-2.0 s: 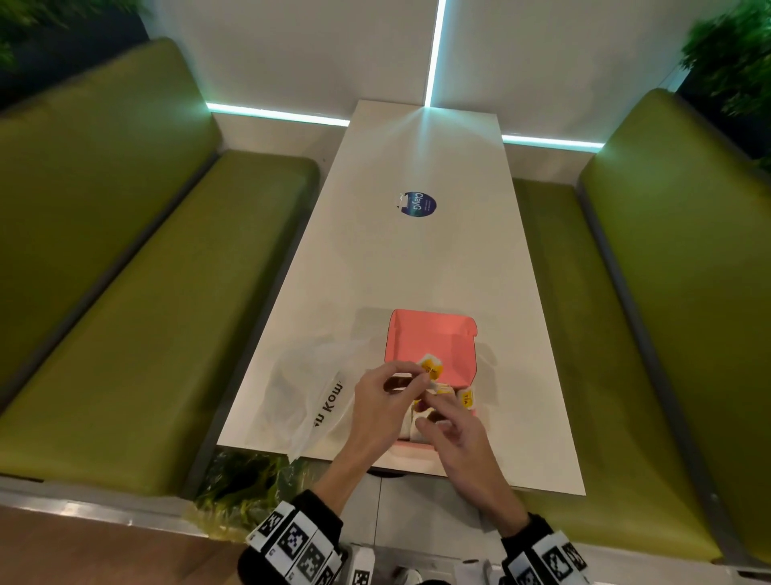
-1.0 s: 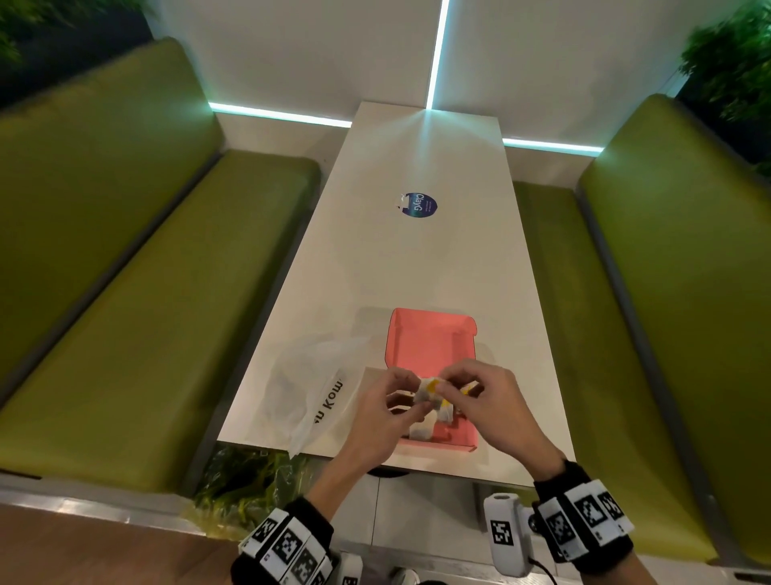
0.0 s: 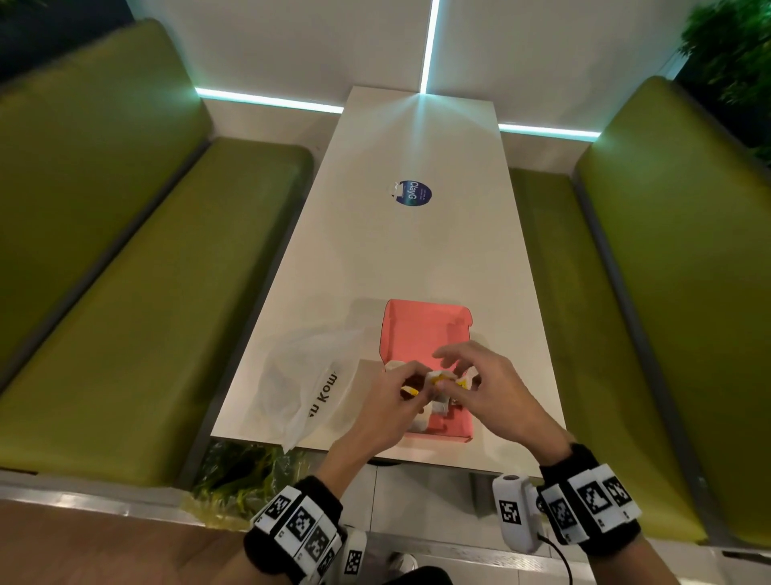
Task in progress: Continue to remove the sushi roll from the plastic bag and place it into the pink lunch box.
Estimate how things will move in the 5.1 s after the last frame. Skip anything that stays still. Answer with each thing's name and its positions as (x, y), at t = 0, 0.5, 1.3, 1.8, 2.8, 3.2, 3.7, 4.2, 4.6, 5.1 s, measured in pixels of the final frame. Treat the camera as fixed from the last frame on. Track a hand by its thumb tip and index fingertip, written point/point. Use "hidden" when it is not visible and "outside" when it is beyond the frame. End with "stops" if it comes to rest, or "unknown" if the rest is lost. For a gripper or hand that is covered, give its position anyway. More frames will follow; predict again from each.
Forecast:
translucent white plastic bag: (304, 381) (304, 381) (304, 381) (304, 381) (294, 387) (294, 359) (287, 361) (284, 363) (286, 364) (308, 373)
white roll with yellow label: (436, 380) (470, 403) (466, 408) stops
left hand: (438, 382)/(441, 386) (435, 425)/(432, 415) (431, 439)/(432, 424) (436, 438)/(435, 429) (264, 356)/(265, 362) (288, 365)/(285, 371) (289, 375)/(289, 375) (295, 381)/(295, 379) (301, 382)/(296, 377) (298, 390)/(302, 364)
right hand: (437, 381)/(431, 361) (463, 406)/(454, 405) (459, 404)/(465, 401) (462, 415)/(465, 420) (329, 390)/(327, 391) (287, 392)/(291, 392) (297, 390)/(303, 400) (306, 386)/(299, 392) (315, 396)/(310, 408) (313, 386)/(320, 396)

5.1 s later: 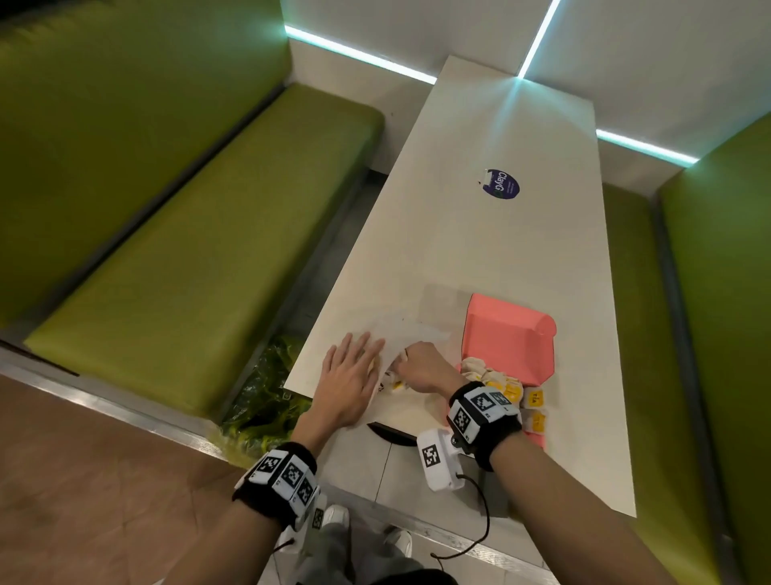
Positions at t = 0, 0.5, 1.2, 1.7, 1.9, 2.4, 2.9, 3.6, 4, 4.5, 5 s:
translucent white plastic bag: (392, 350) (386, 363) (380, 364) stops
white roll with yellow label: (395, 380) (425, 359) (529, 378) (536, 392) (526, 374) (511, 371) (521, 380) (542, 381) (537, 383) (521, 372) (520, 376)
left hand: (378, 364)/(381, 337) (384, 374)/(378, 342) (518, 389)/(524, 375) (536, 381)/(537, 385) (523, 365)/(526, 371) (500, 350)/(502, 358) (529, 354)/(522, 365) (550, 392)/(551, 355) (534, 376)/(528, 373) (513, 356)/(510, 357) (522, 390)/(516, 375)
right hand: (394, 363)/(397, 374) (416, 363)/(416, 366) (508, 370)/(501, 368) (539, 371)/(513, 379) (539, 372)/(527, 376) (560, 378)/(555, 374) (544, 377)/(540, 381) (563, 378)/(558, 364) (551, 376)/(543, 381) (528, 398)/(524, 404) (535, 395)/(525, 402)

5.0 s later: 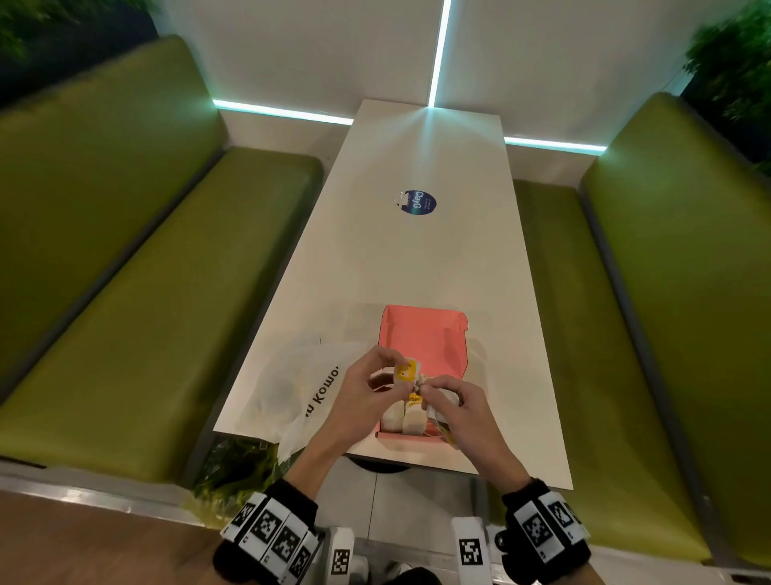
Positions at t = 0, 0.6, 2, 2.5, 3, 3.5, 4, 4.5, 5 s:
white roll with yellow label: (407, 372) (405, 360) (435, 393) (434, 404) (432, 399) hidden hidden hidden (440, 411)
white roll with yellow label: hidden hidden hidden hidden hidden hidden (457, 387) (452, 383) (430, 362)
left hand: (411, 384)/(403, 371) (405, 372)/(404, 368) (443, 390)/(435, 387) (421, 427)/(420, 414) (421, 444)/(429, 433) (421, 445)/(430, 431) (439, 420)/(437, 407) (447, 390)/(454, 377) (418, 358)/(427, 365)
right hand: (423, 386)/(415, 395) (408, 407)/(396, 385) (443, 398)/(430, 399) (439, 417)/(427, 405) (438, 406)/(420, 372) (436, 416)/(431, 409) (439, 382)/(440, 385) (461, 356)/(438, 372) (456, 360)/(443, 369)

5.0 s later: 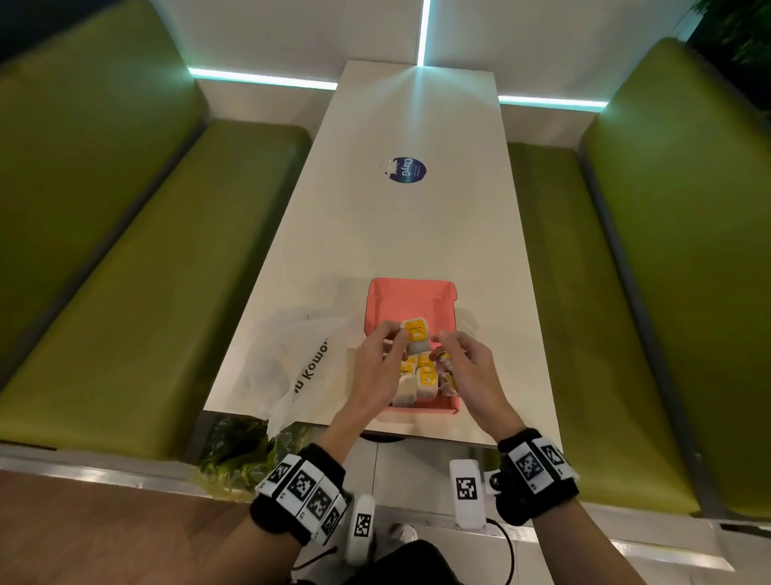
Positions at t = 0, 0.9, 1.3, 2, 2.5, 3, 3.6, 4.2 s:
white roll with yellow label: (416, 334) (411, 343) (403, 347) (403, 346) (401, 352) (393, 342) (396, 341) (398, 350)
white roll with yellow label: (445, 365) (447, 334) (452, 334) (434, 341) (447, 336) (444, 354) (427, 364) (439, 364)
left hand: (403, 330)/(412, 337) (412, 341)/(412, 347) (402, 346)/(399, 352) (406, 344)/(384, 335) (400, 352)/(384, 347) (388, 339)/(382, 339) (388, 339)/(386, 340) (388, 339)/(391, 342)
right hand: (442, 331)/(429, 340) (421, 328)/(416, 332) (423, 329)/(423, 330) (410, 332)/(409, 338) (429, 330)/(425, 339) (420, 349)/(417, 351) (398, 350)/(393, 354) (410, 351)/(407, 351)

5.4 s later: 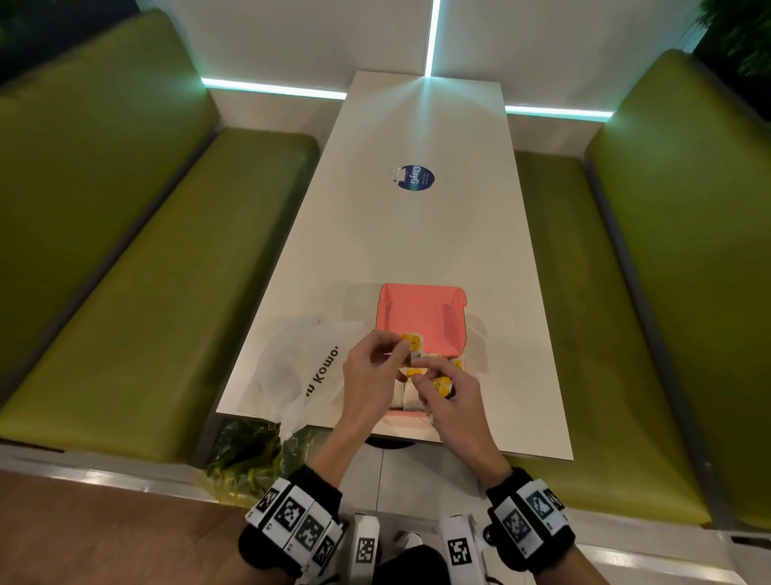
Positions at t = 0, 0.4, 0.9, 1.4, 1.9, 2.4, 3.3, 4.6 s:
white roll with yellow label: (412, 346) (412, 341) (410, 337) (435, 350) (443, 349) (446, 392) (434, 390) hidden
white roll with yellow label: (442, 385) (445, 385) (479, 360) (468, 337) (476, 335) (461, 379) hidden (442, 358)
left hand: (403, 344)/(402, 346) (406, 347)/(406, 342) (407, 344)/(401, 339) (431, 360)/(430, 351) (441, 359)/(443, 367) (423, 391)/(419, 380) (430, 426)/(436, 411) (445, 360)/(445, 352)
right hand: (418, 374)/(411, 362) (420, 375)/(412, 362) (453, 347)/(442, 340) (436, 338)/(439, 352) (443, 336)/(446, 347) (445, 384)/(445, 388) (438, 392)/(437, 388) (466, 320)/(420, 336)

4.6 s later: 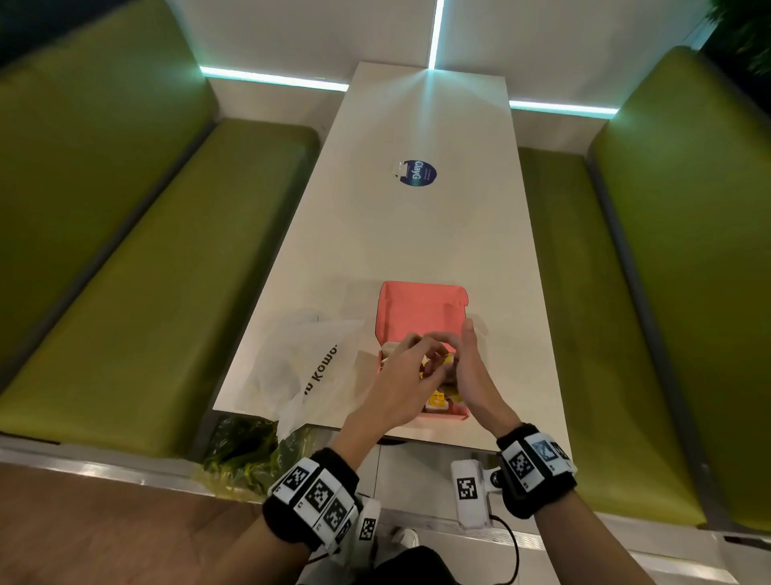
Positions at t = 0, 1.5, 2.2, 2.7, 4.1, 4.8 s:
white roll with yellow label: (443, 359) (411, 338) (404, 352) (406, 361) stops
left hand: (446, 362)/(446, 353) (407, 339)/(409, 335) (409, 355)/(407, 355) (397, 367)/(396, 368) (390, 368)/(395, 366) (391, 362)/(395, 363)
right hand: (469, 321)/(421, 336) (419, 345)/(418, 347) (421, 356)/(417, 356) (440, 348)/(433, 361) (437, 376)/(440, 376) (414, 379)/(415, 384)

